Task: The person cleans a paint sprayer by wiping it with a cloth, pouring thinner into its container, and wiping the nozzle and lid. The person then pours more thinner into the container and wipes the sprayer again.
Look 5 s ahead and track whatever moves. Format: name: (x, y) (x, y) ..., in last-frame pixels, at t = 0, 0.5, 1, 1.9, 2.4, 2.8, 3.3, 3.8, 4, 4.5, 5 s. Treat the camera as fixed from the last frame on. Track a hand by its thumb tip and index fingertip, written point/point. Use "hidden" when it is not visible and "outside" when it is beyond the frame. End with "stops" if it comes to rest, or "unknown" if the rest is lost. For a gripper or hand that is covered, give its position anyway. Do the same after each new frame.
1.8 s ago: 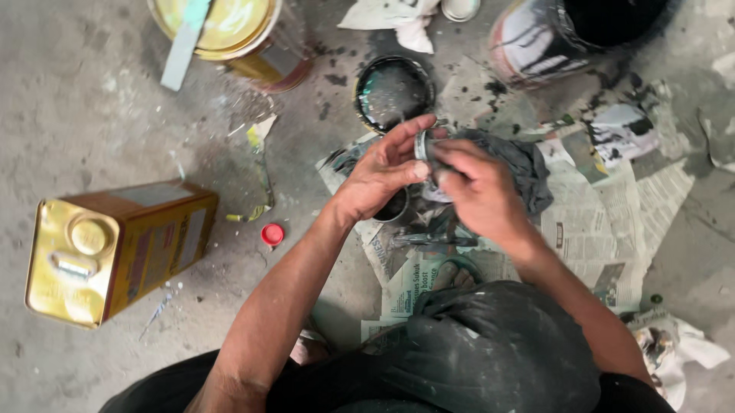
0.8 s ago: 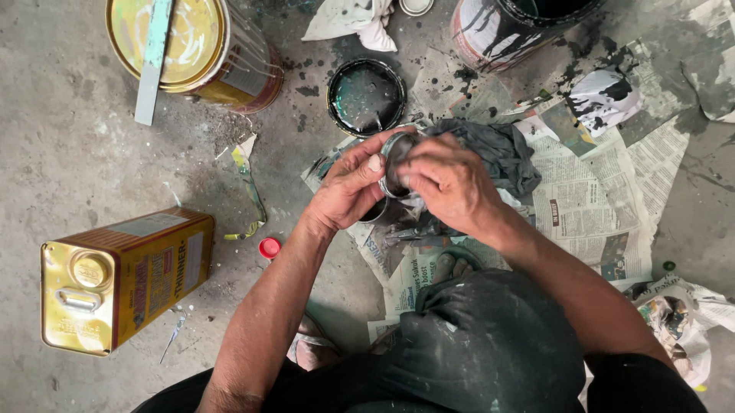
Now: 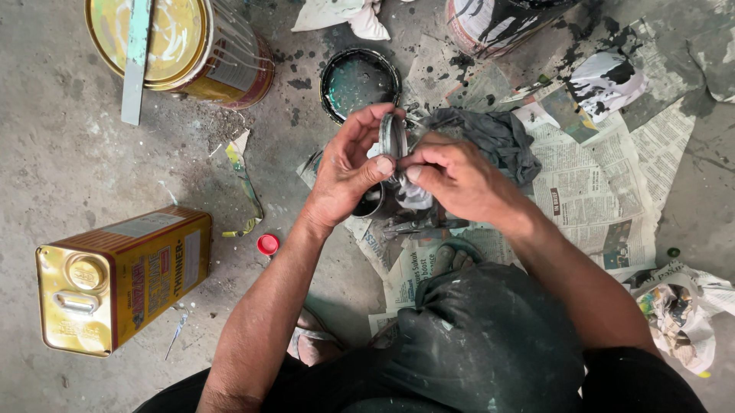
round metal sprayer cup lid: (392, 143) (390, 150) (412, 144) (423, 164) (431, 161) (432, 164) (430, 156) (434, 166) (433, 173) (426, 167) (435, 182)
small gray paint-stained cloth: (413, 189) (401, 184) (435, 161) (442, 164) (444, 161) (444, 166) (440, 156) (446, 167) (445, 176) (442, 162) (449, 196)
left hand: (392, 166)/(390, 107) (375, 152)/(395, 117) (424, 178)/(406, 112) (440, 206)/(427, 112) (446, 205)/(428, 128) (437, 208)/(432, 130) (447, 199)/(422, 119) (442, 212)/(427, 118) (439, 214)/(429, 121) (431, 202)/(426, 116) (433, 206)/(437, 119)
right hand: (412, 174)/(406, 169) (398, 163)/(400, 162) (447, 157)/(445, 150) (452, 147)/(449, 140) (461, 144)/(460, 139) (453, 152)/(450, 149) (450, 151)/(449, 144) (454, 149)/(452, 144) (450, 161)/(451, 158) (447, 168)/(447, 155) (440, 162)/(448, 164)

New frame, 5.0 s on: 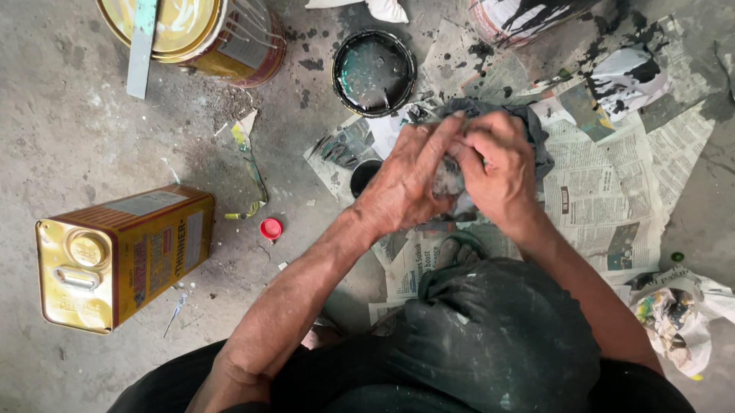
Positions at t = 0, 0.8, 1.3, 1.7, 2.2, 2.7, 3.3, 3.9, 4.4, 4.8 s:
round metal sprayer cup lid: (447, 174) (449, 148) (447, 157) (444, 158) (441, 139) (445, 152) (431, 136) (444, 157) (436, 143) (358, 122)
small gray paint-stained cloth: (459, 189) (472, 160) (456, 141) (452, 154) (470, 168) (469, 133) (433, 177) (454, 131) (458, 132) (414, 172)
left hand: (443, 199)/(455, 109) (467, 193)/(444, 105) (460, 200)/(455, 134) (453, 194)/(446, 130) (422, 172)/(439, 104) (434, 178)/(445, 111) (428, 171)/(437, 117) (443, 179)/(441, 122) (422, 153)/(429, 106) (380, 134)/(346, 100)
right hand: (453, 153)/(461, 156) (474, 135)/(466, 128) (452, 142)/(446, 137) (449, 154)/(442, 146) (481, 138)/(474, 129) (471, 144)/(474, 143) (445, 155)/(449, 141) (459, 122)/(462, 117) (464, 122)/(463, 120) (407, 182)/(409, 175)

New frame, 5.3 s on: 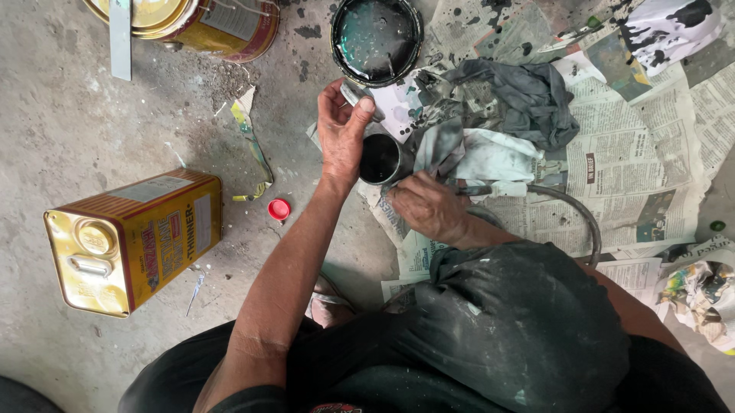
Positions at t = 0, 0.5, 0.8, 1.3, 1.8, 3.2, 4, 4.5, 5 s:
round metal sprayer cup lid: (361, 101) (367, 102) (370, 101) (373, 103) (373, 101) (389, 88) (347, 104) (388, 97) (415, 108)
small gray paint-stained cloth: (403, 178) (412, 162) (418, 165) (418, 170) (418, 174) (417, 137) (402, 127) (442, 119) (412, 97)
left hand: (369, 102)/(346, 81) (379, 105)/(354, 82) (383, 104)/(355, 79) (387, 108)/(357, 81) (388, 105)/(359, 79) (398, 85)/(375, 65) (335, 91)/(332, 84) (359, 81)/(393, 61) (377, 85)/(423, 73)
right hand: (393, 200)/(395, 194) (419, 146)/(420, 144) (426, 173)/(425, 175) (424, 177)/(426, 178) (428, 174)/(427, 175) (425, 154)/(419, 143) (405, 128)/(400, 120) (446, 108)/(444, 93) (410, 103)/(409, 91)

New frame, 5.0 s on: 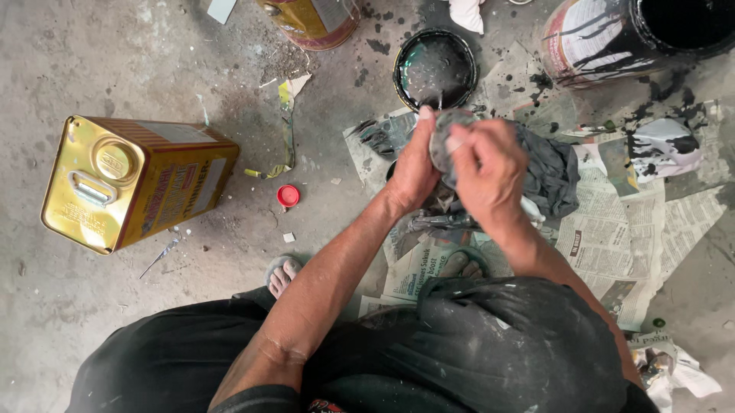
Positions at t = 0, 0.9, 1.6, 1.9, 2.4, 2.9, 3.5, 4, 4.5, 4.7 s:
round metal sprayer cup lid: (450, 143) (444, 157) (457, 154) (461, 152) (458, 154) (452, 145) (463, 141) (448, 122) (480, 124) (478, 126)
small gray paint-stained cloth: (459, 132) (448, 151) (462, 165) (467, 161) (478, 156) (451, 162) (460, 168) (479, 155) (493, 161) (496, 157)
left hand: (424, 112)/(466, 117) (428, 118)/(461, 131) (437, 125)/(464, 131) (441, 122)/(472, 136) (434, 113)/(473, 135) (428, 107)/(473, 120) (446, 110)/(482, 123) (458, 111)/(442, 96) (466, 116)/(485, 80) (462, 109)/(484, 82)
right hand: (456, 136)/(459, 126) (450, 151)/(451, 139) (468, 131)/(468, 127) (475, 136)/(474, 132) (489, 134)/(489, 127) (458, 166)/(462, 156) (468, 164)/(473, 156) (491, 159)/(493, 150) (519, 146)/(527, 140) (515, 141)/(519, 133)

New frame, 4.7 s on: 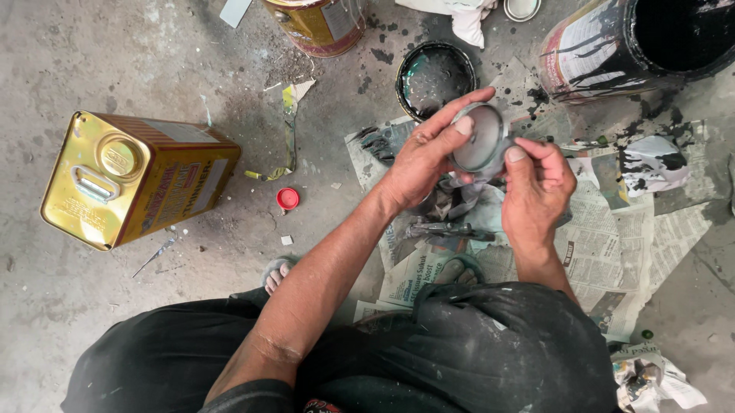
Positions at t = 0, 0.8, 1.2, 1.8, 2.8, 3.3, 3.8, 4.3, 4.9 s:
round metal sprayer cup lid: (478, 137) (454, 156) (442, 151) (444, 146) (424, 138) (433, 138) (416, 141) (411, 139) (441, 138)
small gray paint-stained cloth: (494, 168) (477, 139) (439, 170) (461, 140) (461, 123) stops
left hand: (463, 120)/(484, 94) (427, 111)/(476, 126) (412, 108)/(464, 127) (422, 116)/(452, 115) (407, 90)/(446, 108) (424, 100)/(440, 111) (395, 79)/(445, 116) (373, 76)/(437, 103) (425, 99)/(454, 110)
right hand: (513, 153)/(516, 145) (472, 143)/(473, 137) (435, 173)/(434, 162) (461, 150)/(457, 135) (449, 154)/(441, 135) (451, 147)/(440, 126) (439, 156)/(433, 131) (443, 147)/(462, 126) (448, 150)/(447, 139)

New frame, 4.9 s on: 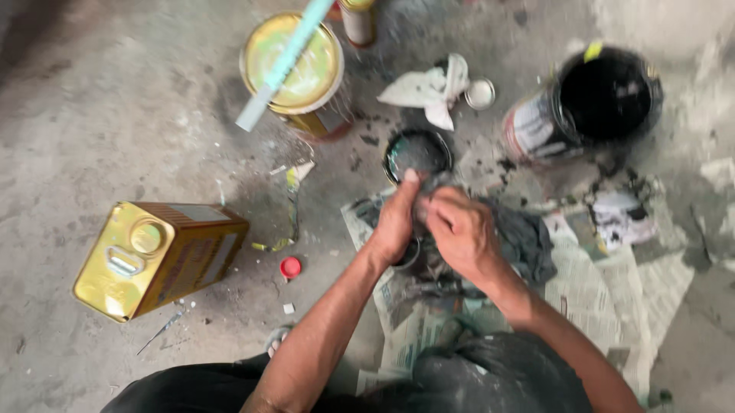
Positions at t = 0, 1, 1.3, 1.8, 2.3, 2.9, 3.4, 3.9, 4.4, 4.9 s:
round metal sprayer cup lid: (425, 204) (410, 216) hidden hidden hidden hidden (531, 194) (519, 209) (591, 202) (608, 195)
small gray paint-stained cloth: (434, 195) (471, 216) (492, 235) (459, 237) (459, 237) (459, 237) hidden hidden hidden hidden
metal paint spray gun with cup: (421, 272) (421, 272) (421, 272) (414, 279) (416, 275) (425, 270) (483, 236) (476, 249) (504, 249) (514, 242)
left hand: (407, 174)/(434, 180) (443, 202)/(423, 176) (432, 238)/(414, 213) (430, 255)/(418, 223) (428, 246)/(420, 222) (442, 252)/(442, 209) (418, 258)/(435, 232) (449, 276)/(442, 256) (488, 295)/(485, 272) (476, 244)/(480, 249)
right hand: (429, 215)/(428, 206) (503, 208)/(503, 203) (539, 226)/(539, 220) (430, 296)/(430, 266) (425, 295)/(424, 275) (443, 296)/(444, 270) (486, 276)/(486, 275) (480, 288)/(480, 270) (527, 294)/(515, 281) (529, 281)/(516, 263)

